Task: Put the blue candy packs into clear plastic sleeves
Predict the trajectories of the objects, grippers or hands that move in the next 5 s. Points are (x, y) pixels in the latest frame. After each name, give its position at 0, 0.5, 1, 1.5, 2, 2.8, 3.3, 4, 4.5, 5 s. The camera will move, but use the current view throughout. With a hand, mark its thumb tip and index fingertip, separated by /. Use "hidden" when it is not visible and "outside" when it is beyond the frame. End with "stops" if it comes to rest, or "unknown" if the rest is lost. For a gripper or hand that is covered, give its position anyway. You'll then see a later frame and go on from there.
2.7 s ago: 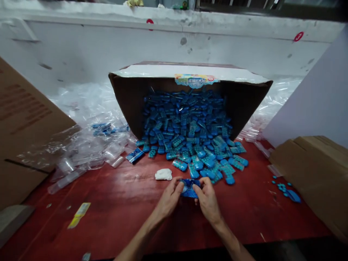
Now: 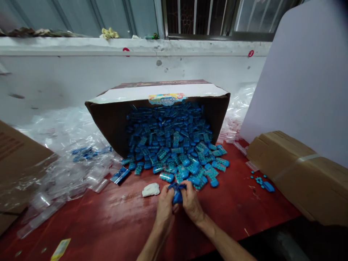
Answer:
stack of blue printed sleeves: (177, 193) (175, 185) (173, 189) (176, 189) (172, 189) (169, 191) stops
white crumpled cloth: (151, 190) (151, 190) (152, 190) (151, 195) (149, 198) stops
blue printed plastic sleeve: hidden hidden hidden hidden hidden (163, 206) (165, 200) (159, 202) (172, 200) (173, 205)
blue candy pack: (194, 181) (194, 181) (194, 181) (194, 181) (194, 181) (194, 181) (194, 181) (194, 181) (194, 181) (190, 188)
left hand: (175, 188)/(175, 190) (173, 185)/(172, 179) (158, 195)/(157, 186) (150, 200)/(152, 195) (165, 204)/(167, 200) (166, 203)/(166, 204) (166, 196)/(166, 199) (162, 201)/(161, 204) (173, 197)/(174, 200) (169, 202)/(170, 209)
right hand: (181, 190)/(177, 187) (179, 183)/(178, 182) (179, 189)/(176, 178) (157, 202)/(153, 199) (178, 186)/(176, 189) (175, 194)/(170, 191) (172, 186)/(170, 189) (168, 194)/(168, 192) (178, 196)/(180, 204) (196, 184)/(193, 172)

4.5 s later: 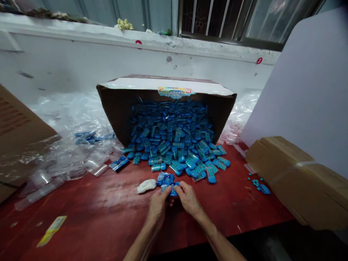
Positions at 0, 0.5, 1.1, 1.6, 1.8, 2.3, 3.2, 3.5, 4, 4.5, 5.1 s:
blue printed plastic sleeve: (170, 190) (170, 195) (169, 196) (166, 198) (167, 196) (167, 195) (168, 198) (170, 201) (163, 206) (75, 213) (67, 206)
blue candy pack: (197, 172) (191, 179) (184, 189) (181, 192) (180, 193) (172, 197) (172, 202) (172, 204) (165, 208) (75, 213) (67, 206)
left hand: (172, 187)/(172, 190) (167, 191)/(168, 198) (164, 193)/(166, 199) (164, 193)/(167, 201) (164, 192)/(167, 201) (168, 194)/(170, 194) (171, 198)/(172, 198) (172, 199)/(174, 201) (167, 205)/(169, 205) (87, 225)/(98, 219) (162, 185)/(160, 184)
right hand: (176, 186)/(178, 194) (194, 178)/(192, 167) (188, 182)/(187, 175) (186, 188)/(187, 179) (184, 191)/(188, 182) (178, 201)/(178, 193) (175, 212)/(173, 184) (174, 215)/(175, 185) (170, 218)/(167, 197) (171, 187)/(168, 182) (170, 180)/(170, 180)

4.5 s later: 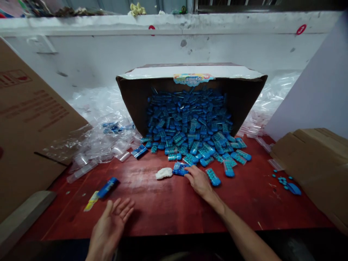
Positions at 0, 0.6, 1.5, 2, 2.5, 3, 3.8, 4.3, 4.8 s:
blue printed plastic sleeve: (108, 188) (102, 183) stops
blue candy pack: (108, 188) (102, 183) stops
blue printed plastic sleeve: hidden hidden (184, 180) (186, 180) (187, 180) (183, 182) (185, 182) (185, 184) (186, 186)
blue candy pack: (213, 177) (213, 177) (213, 177) (213, 177) (213, 177) (208, 176) (199, 183) (197, 184) (195, 186)
left hand: (117, 199)/(125, 195) (178, 173)/(176, 171) (185, 174)/(184, 180) (189, 174)/(188, 180) (188, 177)/(189, 181) (180, 180)/(181, 184) (181, 181)/(183, 185) (181, 182)/(183, 187) (182, 182)/(185, 187)
right hand: (187, 175)/(184, 171) (186, 169)/(185, 169) (188, 174)/(187, 179) (192, 172)/(191, 178) (190, 175)/(192, 183) (207, 179)/(206, 172) (199, 186)/(194, 177) (201, 191)/(194, 179) (201, 192)/(195, 181)

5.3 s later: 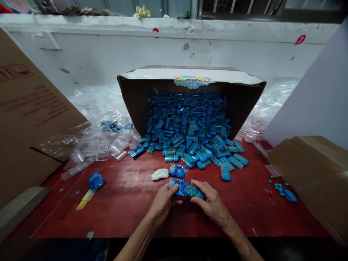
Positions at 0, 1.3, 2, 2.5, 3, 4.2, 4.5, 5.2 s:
blue printed plastic sleeve: (179, 188) (181, 187) (185, 193) (186, 192) (162, 188) (107, 186) stops
blue candy pack: (193, 191) (190, 189) (189, 197) (188, 195) (163, 190) (107, 186) stops
blue candy pack: (225, 172) (225, 172) (225, 172) (225, 172) (225, 172) (225, 172) (225, 172) (214, 173)
left hand: (179, 184)/(182, 186) (182, 184)/(181, 184) (183, 190)/(186, 189) (186, 195)/(192, 187) (158, 188)/(164, 187) (179, 176)/(180, 177) (180, 174)/(179, 178) (175, 175)/(175, 181)
right hand: (194, 197)/(191, 181) (194, 190)/(195, 182) (199, 201)/(191, 178) (198, 200)/(190, 176) (191, 194)/(186, 182) (181, 175)/(180, 172) (181, 174)/(181, 178) (213, 174)/(214, 168)

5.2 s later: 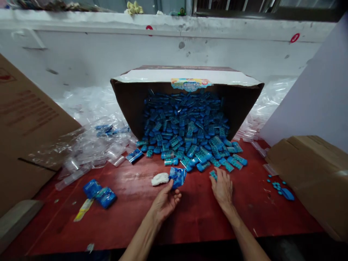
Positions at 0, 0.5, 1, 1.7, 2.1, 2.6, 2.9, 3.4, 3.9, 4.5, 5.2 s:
stack of blue printed sleeves: (177, 173) (177, 173) (177, 173) (177, 173) (177, 173) (177, 173) (177, 173) (177, 173) (178, 173) (173, 175) (181, 184)
blue printed plastic sleeve: (178, 181) (180, 182) (180, 186) (176, 189) (173, 187) (177, 190) (181, 196) (180, 196) (112, 192) (110, 182) (110, 182)
blue candy pack: (214, 176) (199, 183) (190, 187) (185, 193) (180, 194) (182, 197) (184, 200) (182, 198) (112, 192) (110, 182) (110, 182)
left hand: (175, 181)/(176, 187) (175, 183)/(177, 187) (175, 184)/(179, 188) (178, 185)/(180, 182) (181, 187)/(182, 183) (179, 189)/(184, 185) (184, 202)/(190, 191) (185, 197)/(189, 190) (120, 195)/(129, 190) (163, 180)/(164, 170) (180, 185)/(180, 176)
right hand: (213, 176)/(214, 170) (196, 185)/(195, 176) (190, 193)/(187, 178) (184, 198)/(183, 178) (186, 190)/(184, 177) (190, 197)/(186, 176) (194, 210)/(181, 178) (192, 204)/(186, 181) (168, 188)/(166, 177) (172, 168)/(169, 161) (159, 167)/(157, 155)

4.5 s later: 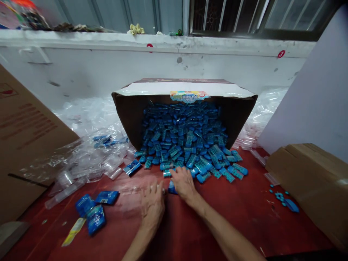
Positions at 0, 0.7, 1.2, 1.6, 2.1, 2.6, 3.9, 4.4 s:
stack of blue printed sleeves: (172, 188) (181, 196) (177, 192) (178, 196) (177, 190) (183, 190) (180, 195) (182, 198)
white crumpled cloth: (162, 191) (155, 192) stops
left hand: (162, 194)/(163, 183) (179, 198)/(180, 189) (178, 196)/(179, 186) (181, 202)/(179, 189) (181, 198)/(179, 188) (183, 197)/(181, 187) (179, 196)/(179, 197) (181, 200)/(181, 199)
right hand: (171, 180)/(168, 173) (158, 179)/(156, 167) (181, 183)/(178, 172) (162, 177)/(160, 175) (159, 177)/(154, 171) (196, 189)/(193, 179) (184, 196)/(183, 184) (183, 198)/(182, 199)

